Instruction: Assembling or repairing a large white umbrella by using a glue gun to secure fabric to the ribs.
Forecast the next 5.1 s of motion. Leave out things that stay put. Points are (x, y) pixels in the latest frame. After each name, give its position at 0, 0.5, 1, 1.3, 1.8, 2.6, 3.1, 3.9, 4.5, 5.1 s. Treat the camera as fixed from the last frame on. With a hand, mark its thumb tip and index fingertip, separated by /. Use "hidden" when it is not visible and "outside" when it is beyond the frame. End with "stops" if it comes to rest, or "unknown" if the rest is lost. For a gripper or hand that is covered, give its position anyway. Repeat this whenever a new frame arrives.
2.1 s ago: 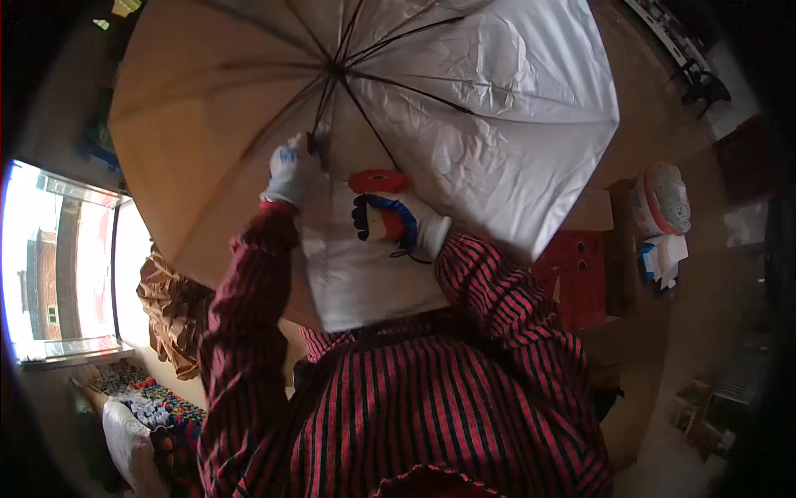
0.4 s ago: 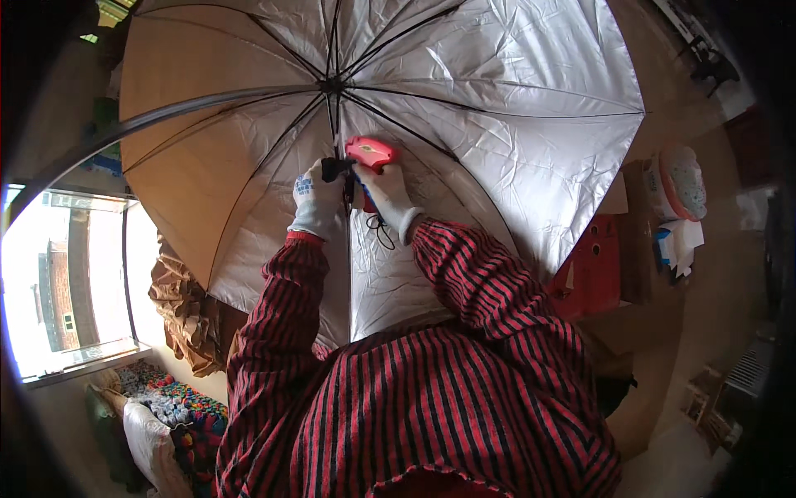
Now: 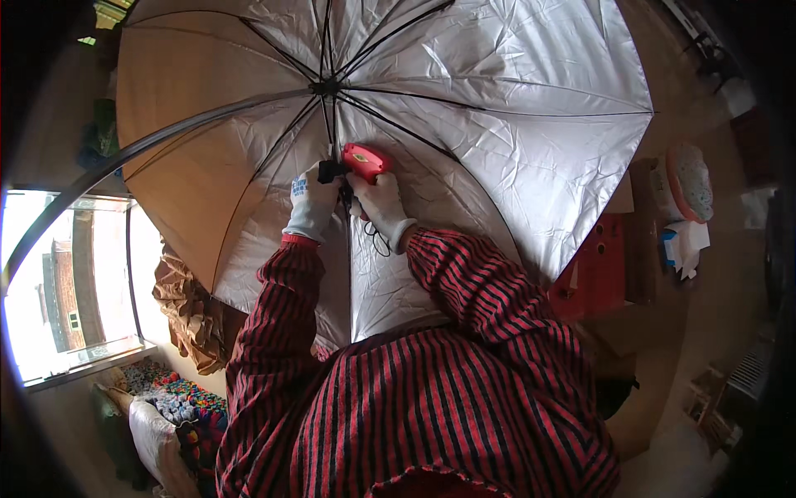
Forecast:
large silver-white umbrella: (327, 88) (327, 88) (324, 89) (322, 90) (326, 89) (324, 78) (323, 61) (318, 76) stops
red tagging gun with dark label: (367, 166) (368, 169) (376, 161) (373, 161) (377, 158) (377, 155) (390, 148) (412, 136) (371, 144) (361, 157)
left hand: (338, 175)/(335, 168) (335, 176)/(333, 169) (333, 175)/(333, 170) (332, 174)/(333, 169) (330, 175)/(330, 172) (324, 163)/(318, 158) (343, 168)/(313, 141) (350, 194)/(330, 172) (334, 161)/(329, 154) (334, 166)/(332, 159)
right hand: (352, 175)/(352, 188) (353, 175)/(352, 179) (374, 164)/(357, 173) (371, 171)/(358, 172) (360, 198)/(359, 189) (365, 158)/(356, 167) (378, 157)/(384, 141) (397, 140)/(401, 127) (355, 151)/(359, 155) (349, 167)/(350, 164)

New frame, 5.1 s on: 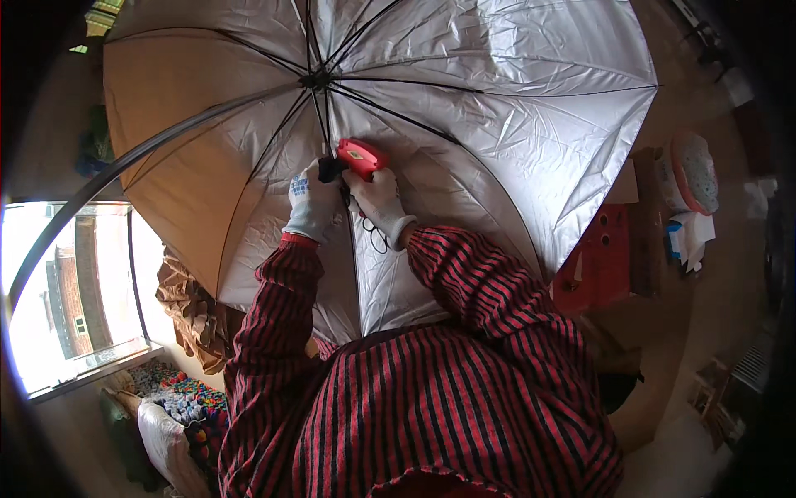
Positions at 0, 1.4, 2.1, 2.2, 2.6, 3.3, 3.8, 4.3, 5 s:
large silver-white umbrella: (317, 80) (318, 82) (313, 85) (314, 85) (309, 87) (310, 87) (297, 87) (300, 98) (300, 102)
red tagging gun with dark label: (361, 162) (370, 160) (369, 159) (369, 159) (363, 160) (408, 212) (647, 261) (593, 303) (604, 291)
left hand: (335, 172)/(333, 164) (333, 171)/(330, 163) (330, 169)/(329, 165) (330, 169)/(330, 165) (330, 171)/(330, 167) (333, 183)/(329, 175) (340, 204)/(330, 194) (339, 213)/(324, 200) (340, 216)/(327, 201)
right hand: (349, 173)/(350, 169) (366, 161)/(353, 165) (362, 167)/(348, 168) (366, 163)/(353, 171) (361, 159)/(354, 174) (411, 213)/(399, 220) (647, 267)/(635, 253) (578, 294)/(597, 289) (598, 286)/(612, 286)

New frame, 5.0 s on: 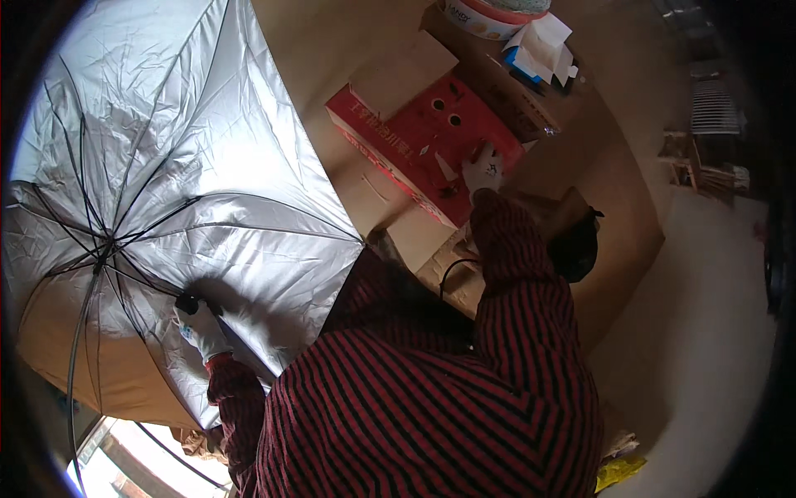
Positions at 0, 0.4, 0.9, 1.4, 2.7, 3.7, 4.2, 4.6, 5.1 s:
large silver-white umbrella: (108, 247) (108, 236) (108, 235) (116, 234) (123, 208) (117, 222) (113, 228) (113, 227) (114, 221)
red tagging gun with white label: (439, 159) (440, 153) (456, 116) (242, 178) (214, 286) (215, 289) (214, 280) (218, 274) (211, 278)
left hand: (198, 294)/(183, 291) (198, 291)/(185, 288) (200, 288)/(187, 287) (205, 285)/(194, 285) (189, 262)/(185, 261) (183, 265)/(178, 266) (183, 271)/(182, 278) (184, 272)/(185, 280) (181, 271)/(182, 273)
right hand: (469, 156)/(486, 145) (434, 167)/(444, 155) (456, 133)/(437, 133) (250, 213)/(232, 177) (215, 308)/(221, 307) (218, 304)/(227, 306) (211, 294)/(218, 292) (234, 310)/(227, 300) (209, 288)/(215, 293)

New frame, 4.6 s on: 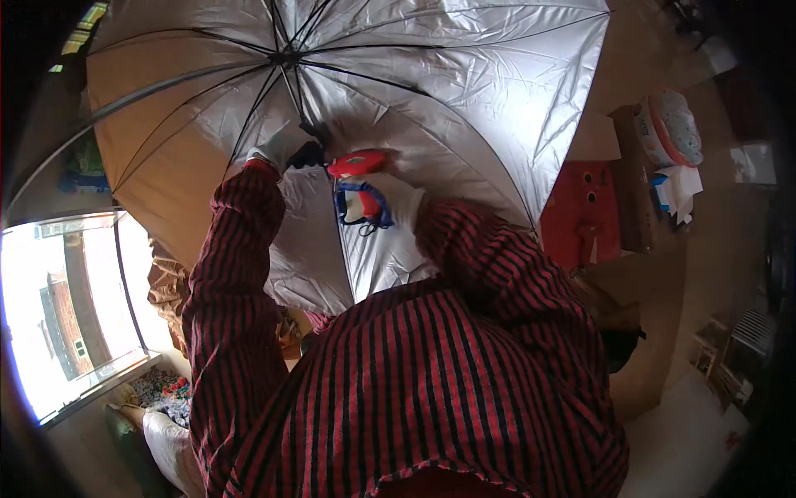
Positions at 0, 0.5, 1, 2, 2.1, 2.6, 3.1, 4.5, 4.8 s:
large silver-white umbrella: (286, 59) (289, 56) (292, 45) (290, 52) (285, 56) (276, 49) (277, 51) (295, 38) (283, 44)
red tagging gun with white label: (359, 171) (355, 169) (386, 123) (359, 151) (352, 156) (346, 163) (346, 164) (367, 128) (358, 137)
left hand: (319, 147)/(313, 154) (317, 144)/(313, 147) (290, 119)/(268, 106) (314, 134)/(313, 136) (315, 137)/(316, 140) (316, 137)/(315, 140) (312, 130)/(309, 132) (259, 110)/(243, 101) (311, 122)/(296, 121)
right hand: (348, 211)/(345, 198) (343, 176)/(341, 184) (371, 139)/(373, 135) (343, 166)/(347, 171) (340, 173)/(344, 177) (340, 179)/(345, 185) (339, 182)/(344, 183) (353, 145)/(356, 137) (347, 155)/(349, 151)

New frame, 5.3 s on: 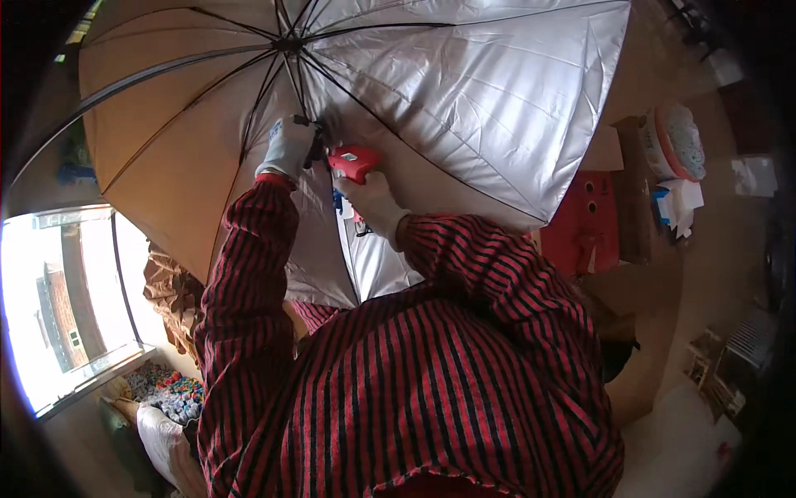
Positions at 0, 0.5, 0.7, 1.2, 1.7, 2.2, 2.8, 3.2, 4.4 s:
large silver-white umbrella: (289, 45) (289, 43) (288, 42) (285, 42) (288, 45) (294, 33) (302, 48) stops
red tagging gun with white label: (353, 166) (354, 165) (354, 167) (364, 160) (360, 161) (372, 127) (371, 149) (360, 175) (367, 173)
left hand: (310, 135)/(310, 132) (310, 136)/(310, 131) (307, 135)/(307, 131) (310, 136)/(311, 134) (317, 135)/(316, 137) (259, 112)/(250, 108) (328, 132)/(316, 137) (329, 132)/(322, 138) (327, 134)/(325, 137)
right hand: (342, 180)/(346, 183) (345, 182)/(349, 186) (344, 184)/(348, 187) (352, 164)/(350, 171) (345, 167)/(342, 169) (360, 147)/(359, 143) (360, 168)/(362, 168) (347, 187)/(347, 191) (355, 184)/(353, 188)

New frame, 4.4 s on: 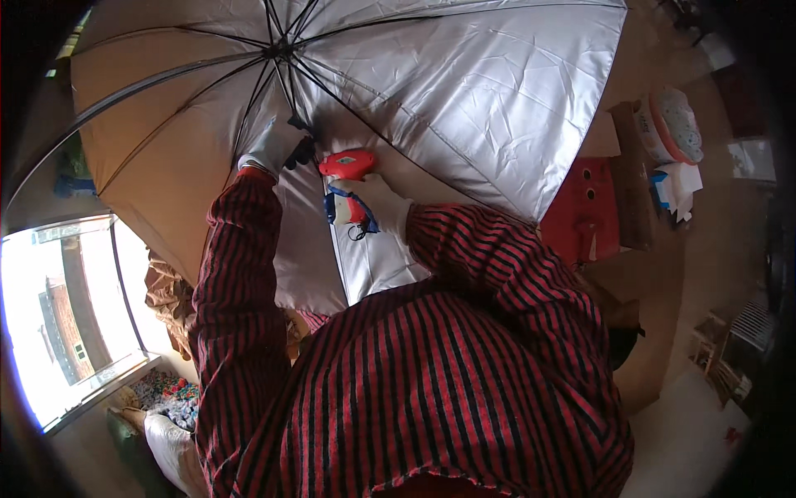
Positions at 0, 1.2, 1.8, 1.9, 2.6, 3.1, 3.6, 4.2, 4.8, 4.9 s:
large silver-white umbrella: (280, 50) (272, 53) (274, 52) (276, 52) (278, 47) (284, 45) (277, 47) (284, 45) (271, 52) (283, 31)
red tagging gun with white label: (348, 169) (346, 171) (347, 166) (350, 166) (371, 125) (366, 144) (352, 166) (364, 156) (352, 160) (360, 149)
left hand: (307, 134)/(306, 137) (308, 133)/(308, 142) (305, 132)/(309, 137) (306, 132)/(310, 137) (263, 124)/(244, 117) (319, 123)/(306, 128) (315, 128)/(302, 130) (321, 125)/(319, 128) (307, 138)/(307, 141) (291, 126)/(288, 125)
right hand: (337, 182)/(335, 186) (334, 184)/(336, 186) (340, 188)/(337, 187) (337, 185)/(334, 185) (354, 144)/(355, 147) (349, 162)/(353, 166) (339, 184)/(340, 185) (352, 165)/(351, 166) (341, 162)/(337, 167) (347, 158)/(341, 163)

